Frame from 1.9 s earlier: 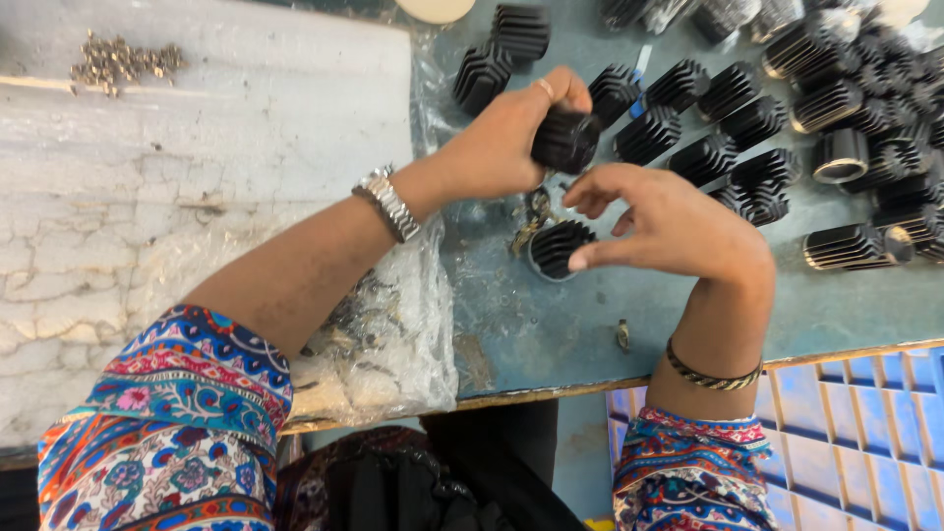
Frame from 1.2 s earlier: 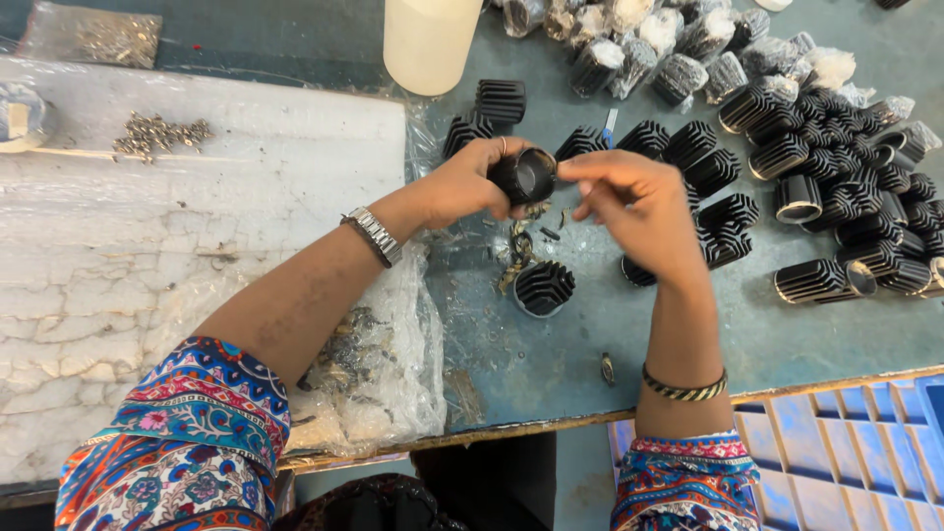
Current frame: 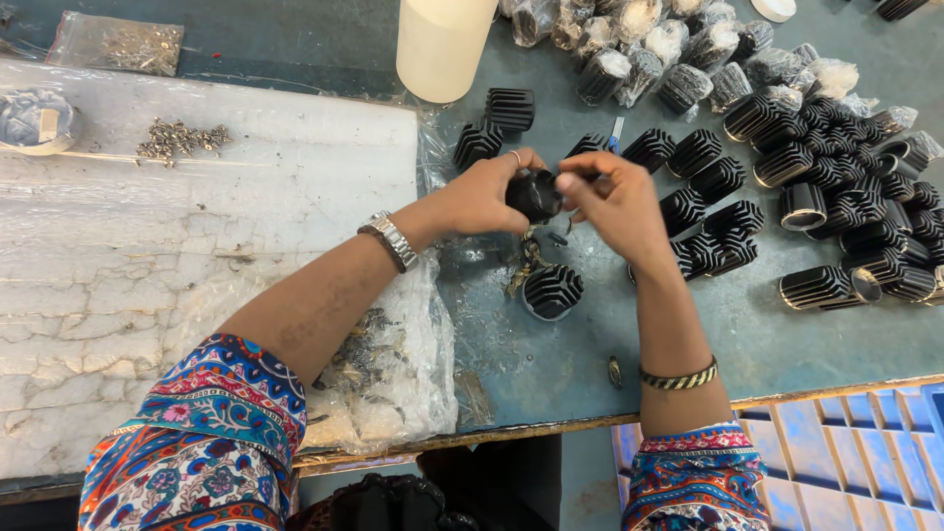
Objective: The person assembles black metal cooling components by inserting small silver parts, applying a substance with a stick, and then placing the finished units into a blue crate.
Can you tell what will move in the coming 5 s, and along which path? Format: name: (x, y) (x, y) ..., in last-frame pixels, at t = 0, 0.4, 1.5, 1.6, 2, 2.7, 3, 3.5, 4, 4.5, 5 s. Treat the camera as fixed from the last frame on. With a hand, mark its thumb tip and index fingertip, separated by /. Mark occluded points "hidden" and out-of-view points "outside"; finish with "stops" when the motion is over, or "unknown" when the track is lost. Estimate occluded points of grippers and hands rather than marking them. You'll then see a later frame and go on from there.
black finned cylindrical heat sink: (534, 195) (537, 200) (531, 173) (530, 170) (510, 138) (508, 123) (484, 131) (522, 151) (527, 179) (520, 192) (526, 189)
left hand: (525, 226)/(541, 178) (529, 233)/(536, 180) (528, 189)/(524, 147) (525, 180)/(522, 138) (511, 150)/(502, 106) (492, 118)/(504, 93) (480, 124)/(492, 87) (543, 198)/(527, 126) (538, 208)/(539, 166) (523, 177)/(540, 190) (536, 222)/(537, 198)
right hand: (562, 184)/(562, 171) (559, 192)/(550, 179) (592, 171)/(586, 160) (593, 170)/(587, 160) (595, 166)/(590, 158) (625, 165)/(620, 154) (606, 177)/(595, 156) (565, 196)/(556, 184) (560, 180)/(555, 166) (568, 189)/(562, 162) (563, 187)/(557, 168)

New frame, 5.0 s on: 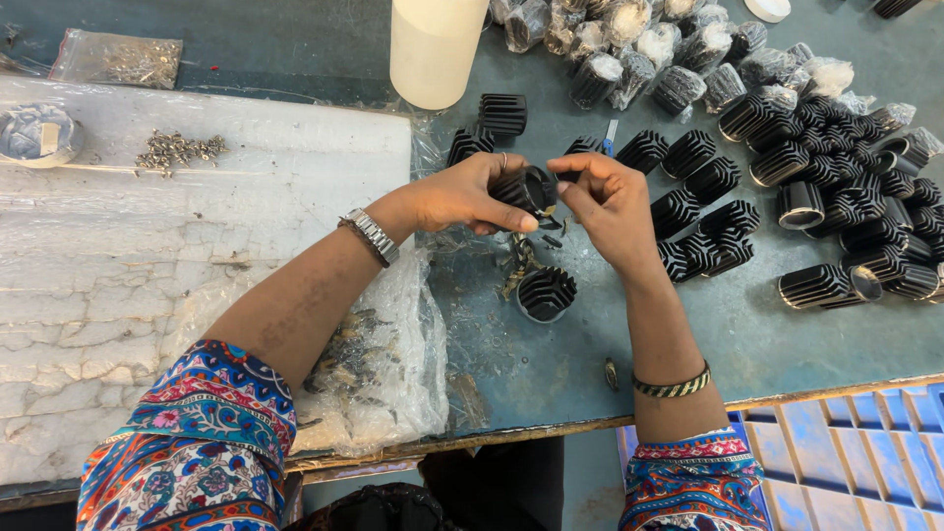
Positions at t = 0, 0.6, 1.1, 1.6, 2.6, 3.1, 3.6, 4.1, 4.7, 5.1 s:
black finned cylindrical heat sink: (522, 193) (525, 205) (524, 206) (520, 208) (515, 202) (518, 205) (515, 206) (515, 205) (512, 205) (504, 210)
left hand: (532, 226)/(534, 202) (541, 241)/(524, 197) (540, 243)/(517, 198) (533, 247)/(509, 199) (534, 232)/(512, 198) (538, 240)/(510, 202) (529, 229)/(508, 204) (534, 230)/(509, 207) (529, 232)/(508, 205) (516, 224)/(501, 211)
right hand: (560, 191)/(553, 171) (547, 200)/(546, 184) (550, 200)/(542, 175) (545, 199)/(543, 183) (541, 194)/(539, 177) (544, 200)/(536, 174) (559, 198)/(540, 176) (545, 195)/(538, 174) (543, 198)/(533, 175) (542, 203)/(535, 186)

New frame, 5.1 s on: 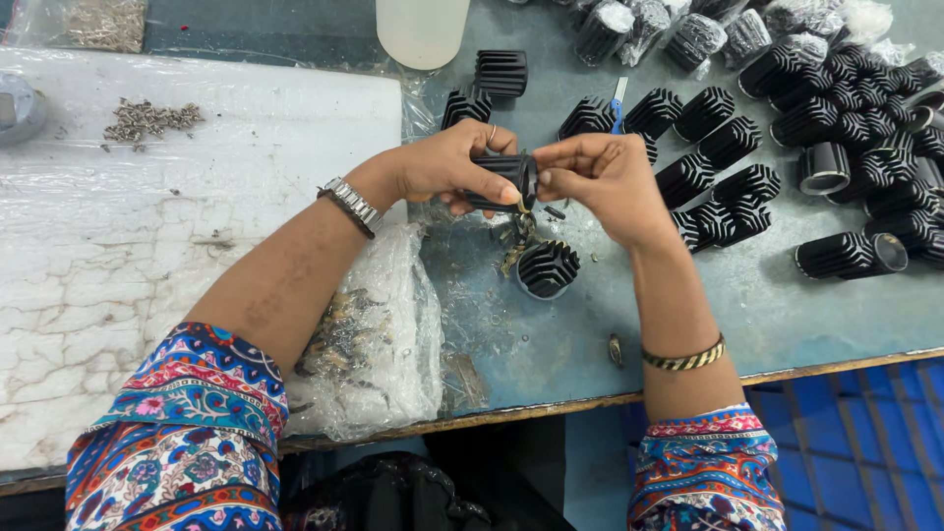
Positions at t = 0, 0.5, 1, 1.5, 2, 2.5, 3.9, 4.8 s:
left hand: (516, 196)/(500, 182) (518, 208)/(505, 181) (505, 222)/(500, 187) (506, 196)/(511, 192) (505, 190)/(504, 199) (500, 190)/(499, 200) (512, 212)/(517, 155) (515, 209)/(517, 155)
right hand: (544, 174)/(537, 155) (532, 177)/(528, 157) (536, 176)/(525, 160) (544, 166)/(531, 161) (529, 185)/(523, 167) (533, 180)/(523, 164) (550, 161)/(531, 143) (541, 156)/(535, 155)

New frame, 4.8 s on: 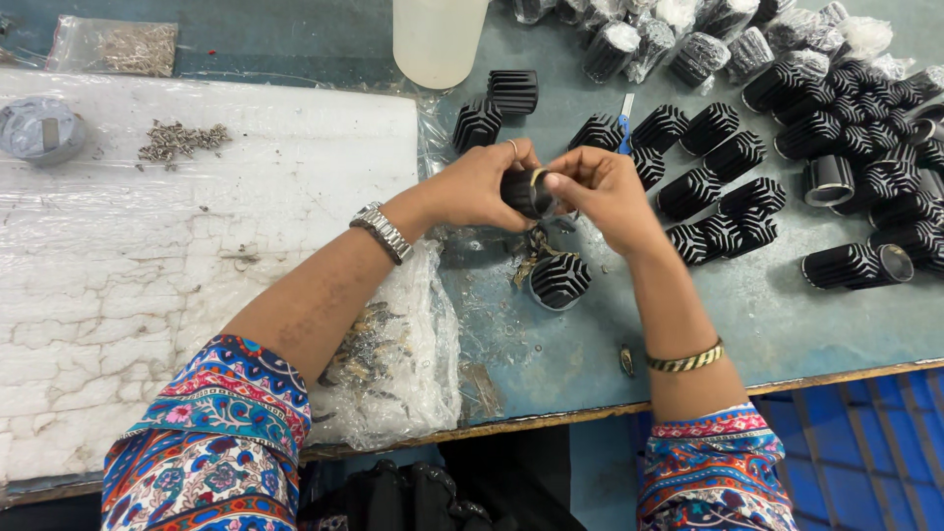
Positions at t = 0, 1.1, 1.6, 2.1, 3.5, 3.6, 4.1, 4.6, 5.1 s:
black finned cylindrical heat sink: (527, 192) (524, 184) (517, 161) (518, 153) (523, 167) (524, 165) (488, 122) (516, 162) (526, 188)
left hand: (526, 226)/(527, 174) (532, 212)/(527, 151) (540, 180)/(527, 120) (522, 176)/(529, 120) (518, 160)/(536, 133) (517, 159)/(535, 130) (495, 120)/(492, 90) (529, 188)/(521, 131) (534, 208)/(522, 168)
right hand: (551, 174)/(545, 173) (583, 144)/(551, 152) (547, 170)/(539, 147) (547, 187)/(542, 153) (536, 177)/(544, 171) (536, 175)/(546, 169) (557, 186)/(559, 183) (548, 191)/(557, 181) (543, 187)/(546, 172)

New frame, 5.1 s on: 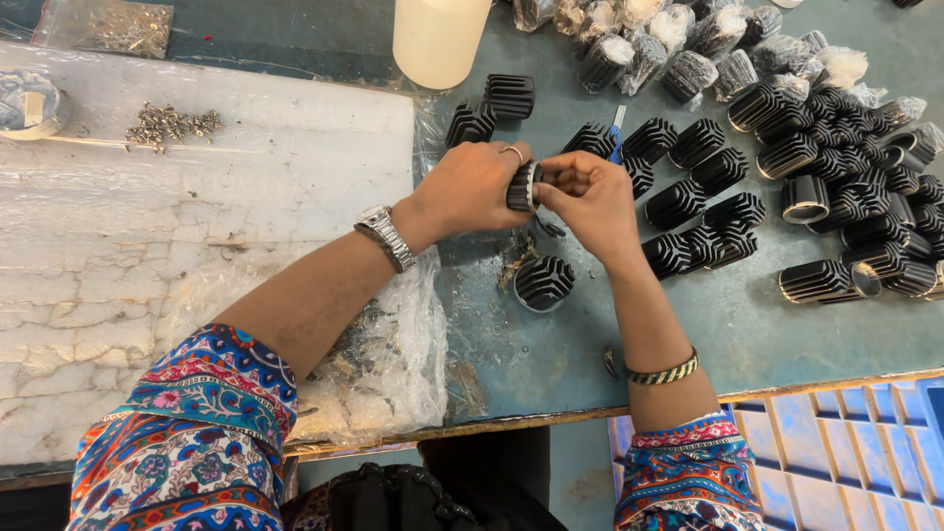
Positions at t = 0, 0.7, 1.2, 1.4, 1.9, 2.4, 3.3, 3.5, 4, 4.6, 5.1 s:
left hand: (529, 207)/(519, 167) (531, 199)/(519, 152) (529, 209)/(523, 166) (528, 212)/(526, 163) (529, 213)/(525, 166) (526, 217)/(522, 167) (524, 204)/(533, 156) (528, 201)/(531, 156) (527, 188)/(525, 154) (534, 194)/(528, 155) (545, 186)/(534, 151)
right hand: (538, 188)/(541, 173) (555, 172)/(540, 151) (543, 184)/(540, 169) (544, 183)/(543, 166) (544, 183)/(546, 176) (555, 187)/(544, 174) (577, 164)/(558, 150) (566, 166)/(550, 152) (592, 151)/(577, 136) (552, 168)/(545, 163) (562, 151)/(552, 160)

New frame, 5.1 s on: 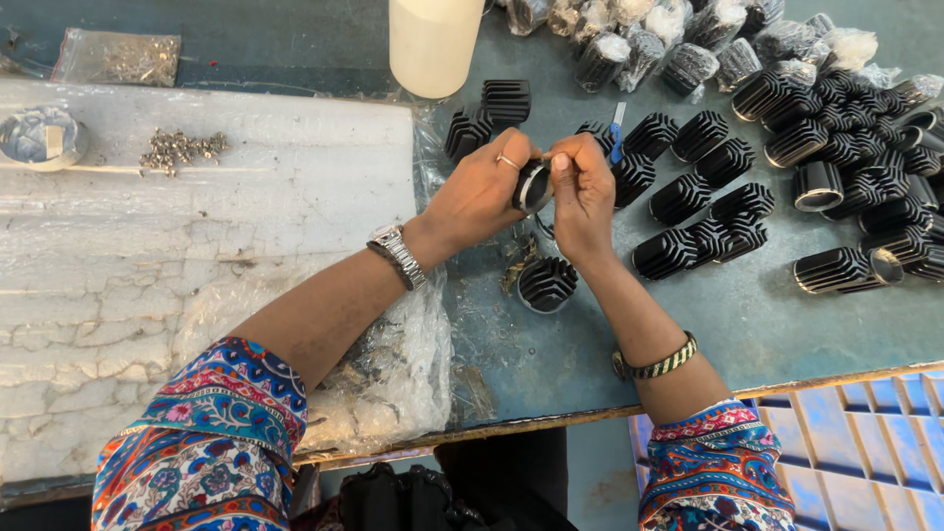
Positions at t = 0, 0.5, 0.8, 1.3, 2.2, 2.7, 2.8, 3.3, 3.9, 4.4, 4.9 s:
black finned cylindrical heat sink: (533, 184) (522, 185) (524, 185) (522, 185) (516, 167) (522, 168) (521, 160) (514, 138) (523, 168) (520, 177) (528, 193)
left hand: (544, 189)/(530, 156) (537, 199)/(523, 158) (533, 198)/(530, 156) (528, 213)/(528, 160) (516, 189)/(526, 137) (518, 191)/(531, 135) (518, 183)/(527, 126) (512, 162)/(513, 102) (516, 184)/(528, 135) (521, 202)/(520, 149) (525, 211)/(529, 160)
right hand: (557, 154)/(550, 163) (541, 180)/(544, 164) (554, 162)/(539, 161) (555, 178)/(553, 164) (563, 171)/(549, 145) (565, 175)/(554, 145) (570, 175)/(561, 140) (557, 180)/(554, 157) (554, 175)/(553, 159) (554, 171)/(547, 165) (541, 177)/(544, 165)

